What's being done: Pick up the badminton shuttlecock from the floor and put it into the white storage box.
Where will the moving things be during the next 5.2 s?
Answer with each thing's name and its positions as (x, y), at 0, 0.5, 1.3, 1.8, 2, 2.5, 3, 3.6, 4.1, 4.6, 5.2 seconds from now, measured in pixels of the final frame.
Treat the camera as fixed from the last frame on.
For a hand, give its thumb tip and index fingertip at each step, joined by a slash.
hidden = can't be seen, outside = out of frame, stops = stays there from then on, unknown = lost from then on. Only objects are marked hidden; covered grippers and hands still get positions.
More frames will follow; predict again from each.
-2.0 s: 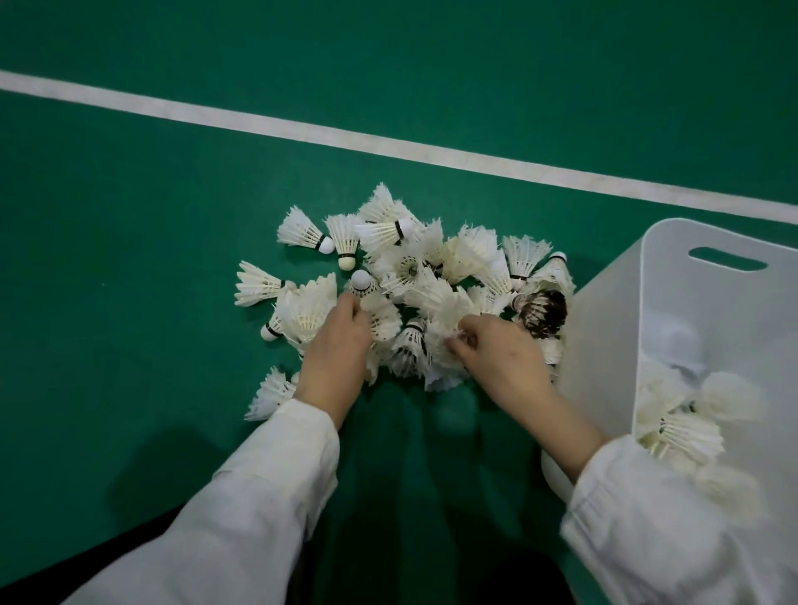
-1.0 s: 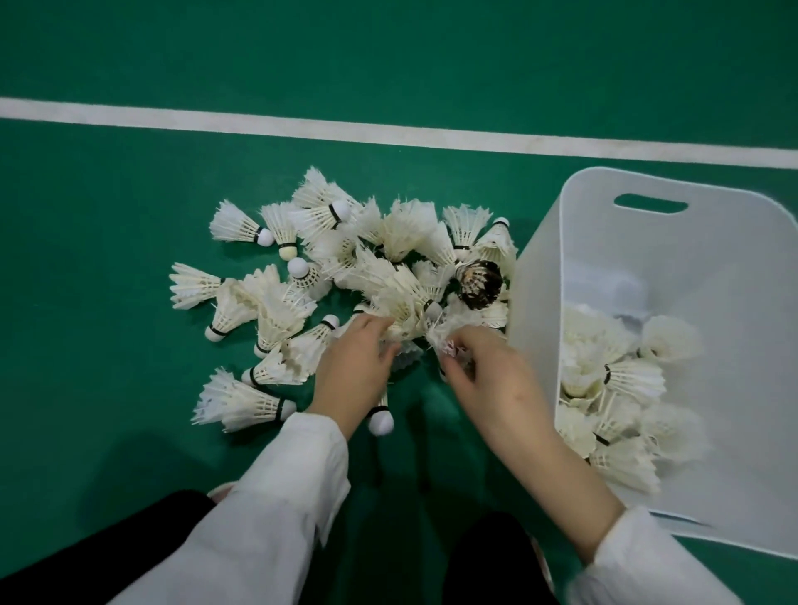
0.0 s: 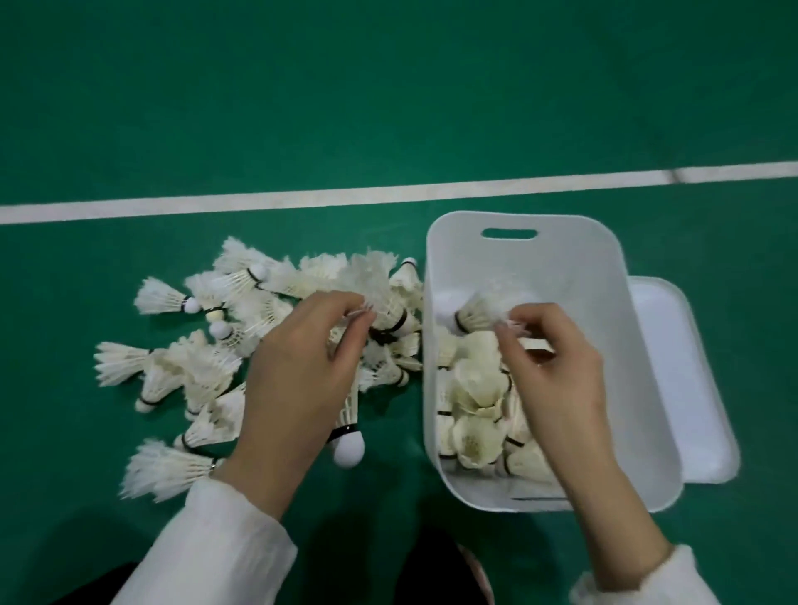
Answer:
white feather shuttlecock: (347, 430) (454, 447) (483, 470) (407, 428) (384, 428) (374, 322) (475, 316) (479, 314) (468, 297) hidden hidden
white feather shuttlecock: (481, 312) (569, 346) (596, 340) hidden hidden hidden hidden hidden hidden hidden hidden
white feather shuttlecock: (378, 293) (506, 332) (532, 367) (499, 297) (456, 293) (449, 307) (449, 307) (449, 307) (449, 307) hidden hidden
bluish-white plastic shuttlecock: (327, 401) (327, 401) (327, 401) (327, 401) (327, 401) (327, 401) (327, 401) (327, 401) (327, 401) (327, 401) (311, 385)
white feather shuttlecock: hidden hidden hidden hidden hidden (383, 369) (383, 369) (383, 369) (383, 369) (373, 361) (356, 379)
left hand: (369, 315)/(368, 307) (496, 343)/(493, 337) (535, 365)/(527, 364) (418, 323)/(390, 369) (406, 329)/(380, 358) (386, 314)/(380, 323) (487, 315)/(473, 317) (331, 369)/(329, 360) (319, 393)/(317, 385) (297, 413)/(307, 401) (289, 467)/(302, 406)
right hand: (498, 324)/(500, 320) (601, 350)/(592, 354) (523, 383)/(515, 349) (513, 305)/(507, 308) (473, 296)/(467, 303) (470, 314)/(460, 299) (466, 333)/(485, 282) (490, 305)/(491, 310) (478, 309)/(470, 299) (377, 392)/(369, 377) (368, 376)/(366, 380)

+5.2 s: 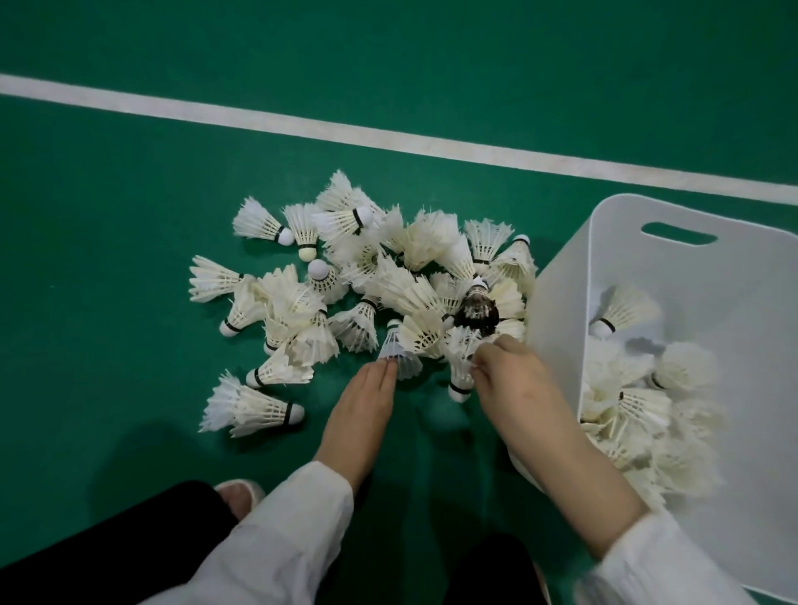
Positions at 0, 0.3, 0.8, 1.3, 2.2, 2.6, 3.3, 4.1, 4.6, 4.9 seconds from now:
bluish-white plastic shuttlecock: (399, 352) (407, 363) (406, 423) (471, 388) (630, 433) (665, 454) (595, 366) (664, 272) (658, 279) hidden
white feather shuttlecock: (461, 362) (474, 357) (474, 360) (601, 291) (739, 326) (739, 326) hidden hidden hidden hidden
white feather shuttlecock: (424, 333) (424, 333) (409, 338) (491, 281) (672, 330) (671, 341) (615, 308) (615, 306) hidden hidden
left hand: (363, 430)/(386, 372) (366, 407)/(390, 370) (412, 360)/(392, 334) (498, 291)/(490, 282) (689, 341)/(676, 334) (715, 338)/(700, 319) (616, 275)/(604, 286) (443, 294)/(441, 286) (418, 296)/(401, 273) (427, 318)/(414, 306)
right hand: (482, 363)/(476, 367) (491, 360)/(488, 364) (495, 367)/(484, 367) (636, 310)/(627, 306) (712, 337)/(711, 286) (693, 355)/(711, 364) (619, 310)/(621, 287) (673, 282)/(666, 285) (550, 302)/(547, 302) (495, 324)/(487, 313)

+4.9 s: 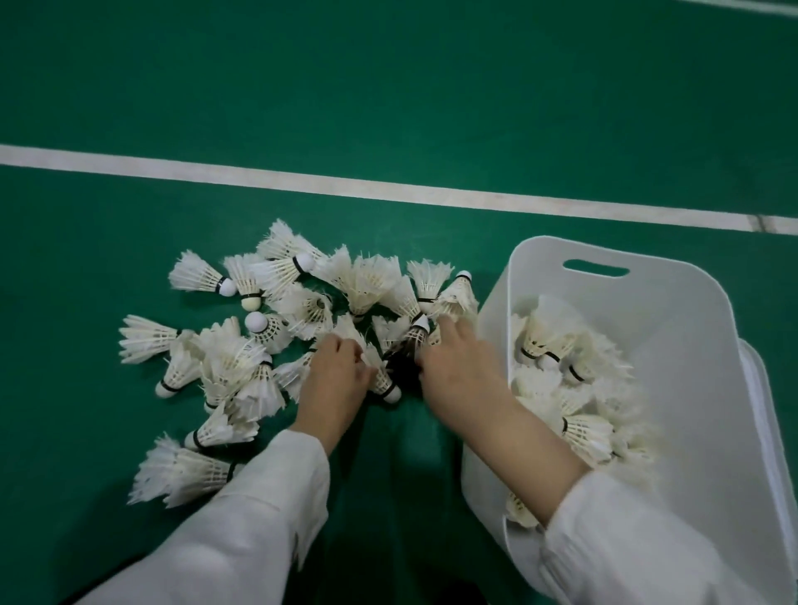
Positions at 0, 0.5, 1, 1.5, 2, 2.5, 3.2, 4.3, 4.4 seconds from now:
black feather shuttlecock: (409, 349) (391, 340) (684, 296) (545, 332) (537, 353) stops
white feather shuttlecock: (379, 377) (363, 367) (375, 389) (434, 368) (545, 358) (603, 342) (543, 337) stops
white feather shuttlecock: hidden hidden (333, 399) (333, 399) (333, 399) (333, 399) (333, 399) (350, 433) (349, 440)
white feather shuttlecock: hidden hidden hidden hidden hidden hidden (361, 357) (325, 388) (326, 392)
left hand: (371, 363)/(358, 351) (351, 357)/(343, 367) (341, 357)/(352, 365) (397, 358)/(401, 364) (518, 341)/(521, 344) (557, 349)/(562, 312) (355, 383)/(360, 375) (343, 429)/(342, 416) (342, 432)/(342, 421)
right hand: (431, 368)/(425, 357) (412, 353)/(407, 342) (697, 320)/(679, 311) (547, 337)/(548, 365) (571, 349)/(571, 316) (569, 363)/(618, 302) (532, 355)/(537, 351) (352, 379)/(347, 375) (350, 388)/(349, 389)

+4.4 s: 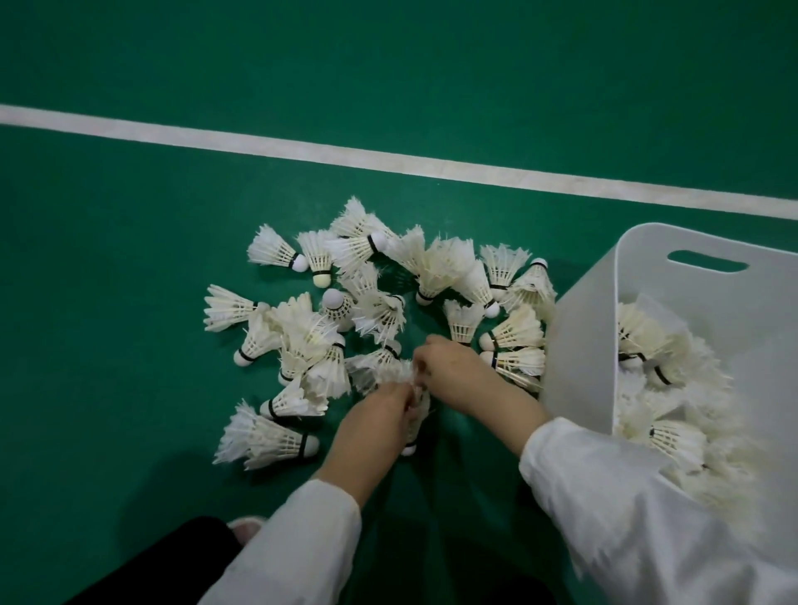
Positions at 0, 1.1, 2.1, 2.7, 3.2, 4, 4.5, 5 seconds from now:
white feather shuttlecock: (411, 422) (382, 458) (484, 473) (516, 476) (520, 457) (504, 463) (599, 429) (657, 370)
white feather shuttlecock: (399, 373) (460, 369) (705, 355) outside hidden hidden hidden hidden
white feather shuttlecock: (372, 364) (383, 367) (598, 355) (656, 371) outside (588, 327) (595, 337) (603, 348)
left hand: (412, 414)/(412, 403) (390, 381)/(385, 394) (597, 372)/(593, 358) (650, 393)/(653, 393) (666, 356)/(631, 362) (625, 362)/(567, 411) (778, 329)/(716, 389) (428, 405)/(420, 388)
right hand: (422, 371)/(419, 372) (470, 363)/(467, 367) (706, 371)/(698, 372) (730, 395)/(744, 338) (795, 379)/outside (593, 357)/(577, 339) (638, 438)/(643, 392) (690, 383)/(677, 377)

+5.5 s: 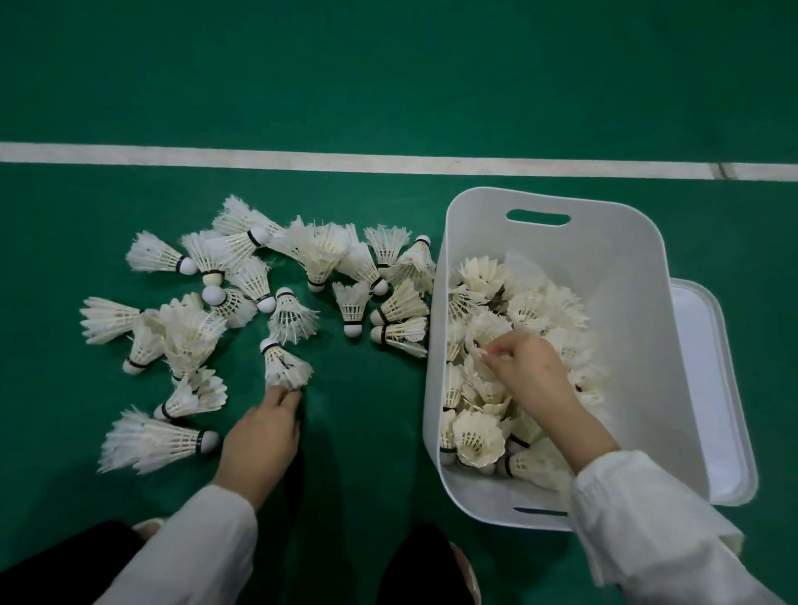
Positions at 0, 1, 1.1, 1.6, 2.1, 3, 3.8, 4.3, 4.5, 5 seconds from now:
white feather shuttlecock: (284, 364) (241, 418) (232, 461) (146, 505) (154, 470) (411, 517) (479, 516) (502, 444) (530, 440) (501, 367)
white feather shuttlecock: (292, 317) (292, 317) (292, 317) (255, 352) (294, 322) (453, 432) (495, 466) stops
white feather shuttlecock: (130, 442) (130, 442) (130, 442) (132, 436) (147, 346) (473, 361) (575, 389) (555, 439) (570, 439) hidden
left hand: (299, 417)/(300, 386) (238, 390)/(236, 404) (228, 405)/(228, 423) (112, 445)/(96, 440) (146, 353)/(148, 353) (471, 391)/(474, 382) (574, 396)/(561, 385) (541, 342)/(513, 396) (571, 349)/(538, 397) (291, 376)/(290, 361)
right hand: (487, 347)/(484, 349) (306, 344)/(289, 310) (307, 340)/(294, 307) (248, 360)/(267, 356) (306, 325)/(301, 321) (470, 463)/(458, 455) (564, 407)/(584, 418) (533, 474)/(554, 487) (543, 468)/(547, 378) (504, 395)/(495, 393)

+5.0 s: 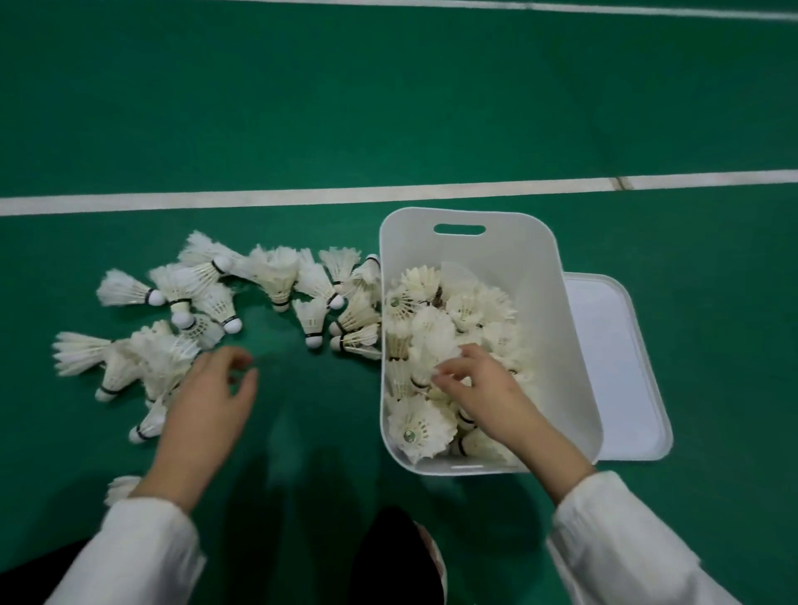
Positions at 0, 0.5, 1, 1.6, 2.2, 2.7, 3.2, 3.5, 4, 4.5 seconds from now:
white feather shuttlecock: (122, 490) (122, 490) (132, 482) (179, 462) (179, 435) (339, 377) (337, 381) (340, 382) (389, 390) (358, 351)
white feather shuttlecock: (151, 423) (151, 423) (151, 423) (163, 413) (205, 373) (352, 304) (348, 313) (353, 313) (410, 324) (425, 241)
white feather shuttlecock: (163, 362) (163, 362) (163, 362) (173, 358) (245, 311) (425, 313) (407, 321) stops
left hand: (251, 374)/(249, 362) (140, 487)/(117, 466) (102, 484)/(103, 465) (166, 410)/(146, 418) (169, 365)/(175, 380) (327, 293)/(327, 319) (325, 301)/(329, 326) (331, 299)/(332, 326) (388, 304)/(389, 325) (329, 295)/(356, 295)
right hand: (431, 371)/(428, 372) (410, 379)/(400, 360) (193, 395)/(187, 372) (185, 371)/(181, 366) (257, 312)/(252, 304) (442, 320)/(438, 322) (443, 346)/(422, 348) (425, 347)/(404, 349) (420, 358)/(408, 301) (421, 248)/(424, 253)

